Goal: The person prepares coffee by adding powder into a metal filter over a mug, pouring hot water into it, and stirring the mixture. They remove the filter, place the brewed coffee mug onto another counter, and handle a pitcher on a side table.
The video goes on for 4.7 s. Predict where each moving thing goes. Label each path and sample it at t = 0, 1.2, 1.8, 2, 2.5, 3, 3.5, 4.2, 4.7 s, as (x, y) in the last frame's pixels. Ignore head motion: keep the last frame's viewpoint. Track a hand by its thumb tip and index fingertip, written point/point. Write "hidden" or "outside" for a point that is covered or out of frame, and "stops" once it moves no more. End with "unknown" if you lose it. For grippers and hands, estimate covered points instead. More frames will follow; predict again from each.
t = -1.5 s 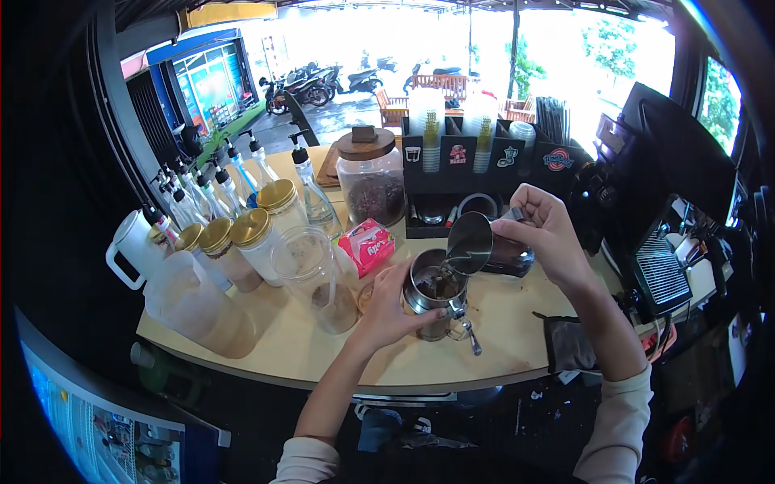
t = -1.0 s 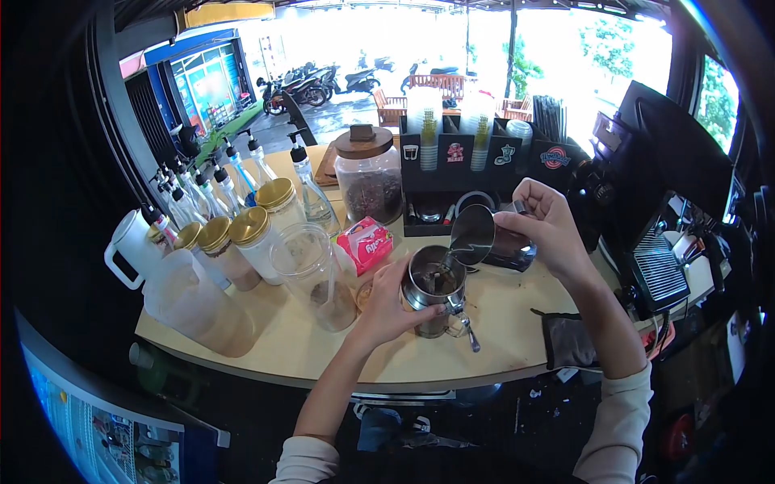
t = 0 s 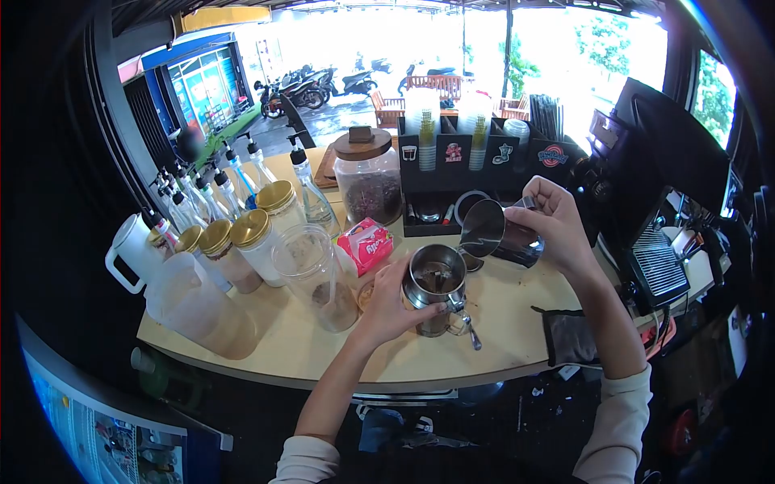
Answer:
stainless steel pitcher: (499, 232) (522, 286) (524, 298) stops
metal coffee filter: (436, 277) (434, 277) (436, 274) (434, 268) (440, 258) (442, 256) (441, 257) stops
metal spoon: (472, 332) (472, 332) (473, 313) (471, 303) (460, 262) (460, 247) (458, 252) (454, 255) (451, 257)
left hand: (443, 308)/(422, 253) (438, 309)/(415, 251) (452, 296)/(421, 246) (449, 292)/(422, 239) (442, 290)/(443, 228) (437, 286)/(443, 226) (438, 287)/(444, 226) (433, 288)/(439, 225) (431, 292)/(439, 229)
right hand: (506, 209)/(528, 208) (526, 283)/(532, 279) (478, 324)/(482, 317) (510, 301)/(510, 292) (478, 282)/(469, 263) (485, 271)/(477, 255) (478, 276)/(469, 254) (478, 275)/(468, 254) (477, 274)/(470, 261)

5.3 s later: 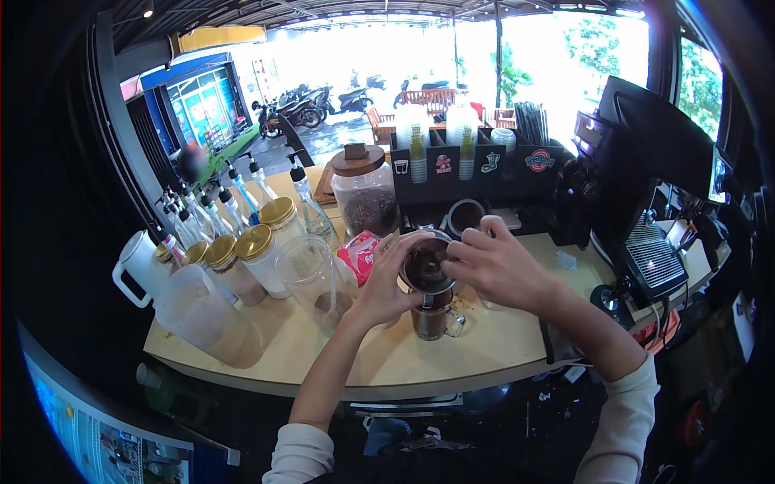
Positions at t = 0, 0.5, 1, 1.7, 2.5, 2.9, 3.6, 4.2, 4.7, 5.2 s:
metal spoon: (441, 264) (441, 257) hidden hidden (438, 255) (438, 256) (430, 260) (428, 260) (426, 260) (423, 247)
left hand: (425, 295)/(428, 235) (425, 296)/(430, 237) (428, 293)/(430, 234) (430, 289)/(421, 232) (428, 288)/(427, 232) (427, 291)/(429, 234) (423, 293)/(420, 237) (421, 291)/(414, 237) (420, 292)/(409, 236) (431, 285)/(401, 234)
right hand: (464, 274)/(459, 270) (465, 272)/(462, 266) (458, 268)/(454, 261) (454, 259)/(447, 248) (454, 255)/(451, 248) (455, 259)/(450, 254) (452, 263)/(448, 258) (445, 273)/(437, 261) (450, 268)/(442, 261) (442, 269)/(436, 256)

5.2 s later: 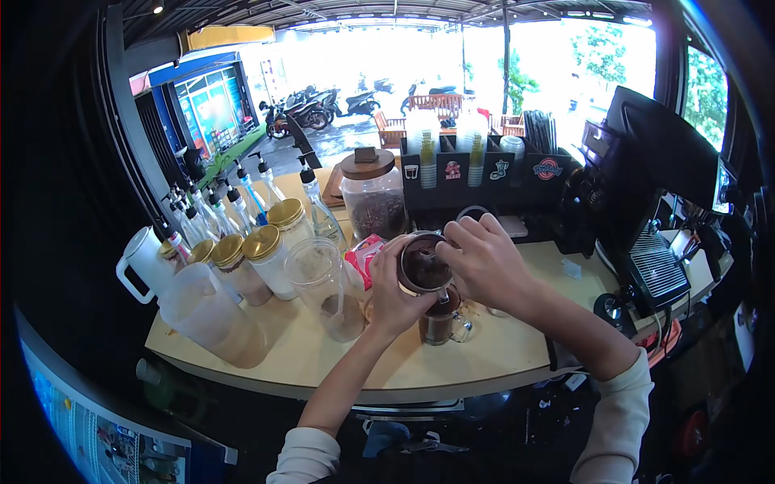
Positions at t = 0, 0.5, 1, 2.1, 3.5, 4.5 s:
metal spoon: (434, 253) (437, 256) (439, 255) (438, 270) stops

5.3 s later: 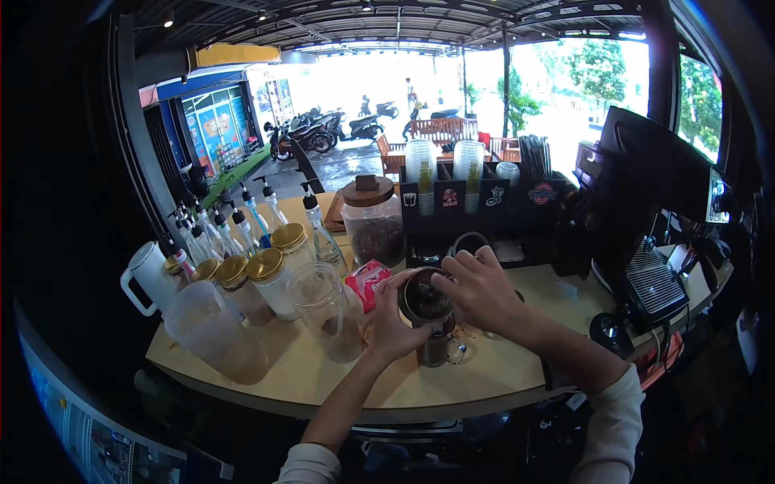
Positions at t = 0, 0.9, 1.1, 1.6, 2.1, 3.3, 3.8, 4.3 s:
left hand: (436, 321)/(411, 273) (435, 312)/(410, 267) (434, 312)/(410, 267) (433, 314)/(407, 268) (428, 317)/(408, 268) (421, 323)/(414, 273) stops

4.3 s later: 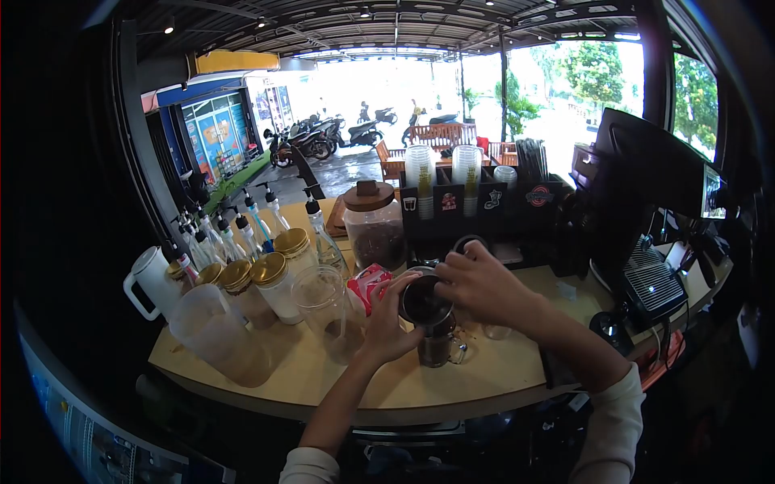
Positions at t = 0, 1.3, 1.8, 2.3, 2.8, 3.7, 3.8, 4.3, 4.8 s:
stainless steel pitcher: (496, 329) (496, 329) (496, 329) (496, 329) (496, 329) (501, 306) (500, 297) (477, 266) (468, 265)
metal spoon: (435, 296) (430, 295) (448, 284) (459, 287) (459, 282) (396, 279) stops
left hand: (423, 325)/(414, 275) (424, 321)/(410, 272) (439, 324)/(417, 277) (421, 330)/(408, 276) (451, 295)/(446, 287) (392, 272)/(394, 268) (391, 273)/(392, 268) (397, 276)/(399, 270) (399, 276)/(400, 271)
right hand: (452, 303)/(446, 295) (450, 300)/(444, 293) (461, 285)/(465, 275) (458, 293)/(465, 283) (464, 288)/(465, 281) (524, 291)/(526, 300) (522, 280)/(526, 288) (489, 242)/(501, 247) (474, 243)/(492, 244)

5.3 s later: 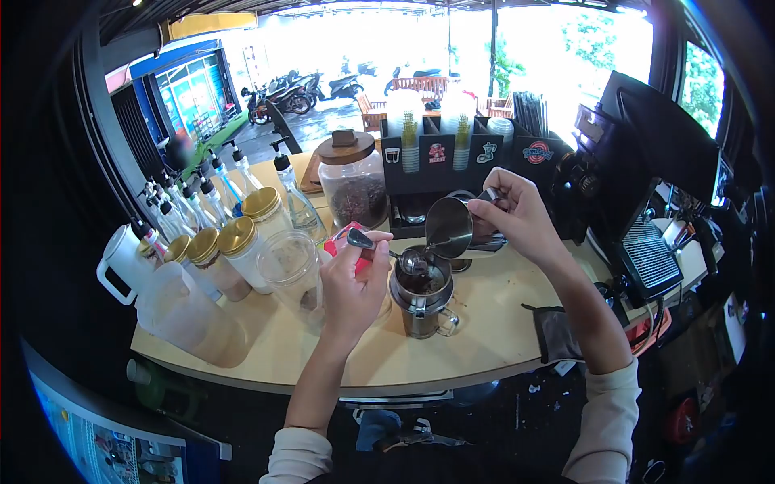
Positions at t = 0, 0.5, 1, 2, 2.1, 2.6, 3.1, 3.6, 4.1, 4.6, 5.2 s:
stainless steel pitcher: (463, 227) (461, 227) (453, 220) (466, 226) (466, 228) (496, 242) (500, 286) (507, 294) stops
metal spoon: (385, 250) (375, 248) (368, 250) (391, 258) (393, 256) (387, 255) (392, 260) (414, 272) (461, 281) (437, 293) (453, 281)
left hand: (383, 243)/(384, 238) (374, 244)/(375, 242) (365, 244)/(367, 241) (395, 257)/(395, 251) (393, 258)/(395, 253) (380, 257)/(378, 252) (383, 263)/(382, 257) (420, 273)/(423, 266) (408, 294)/(399, 246) (422, 309)/(420, 248) (421, 301)/(423, 235)
right hand: (470, 204)/(493, 205) (469, 203)/(493, 202) (460, 196)/(484, 197) (471, 198)/(498, 198) (470, 199)/(497, 199) (507, 213)/(523, 218) (521, 268)/(530, 275) (503, 277)/(508, 245) (465, 286)/(458, 270) (447, 299)/(441, 287) (465, 278)/(456, 274)

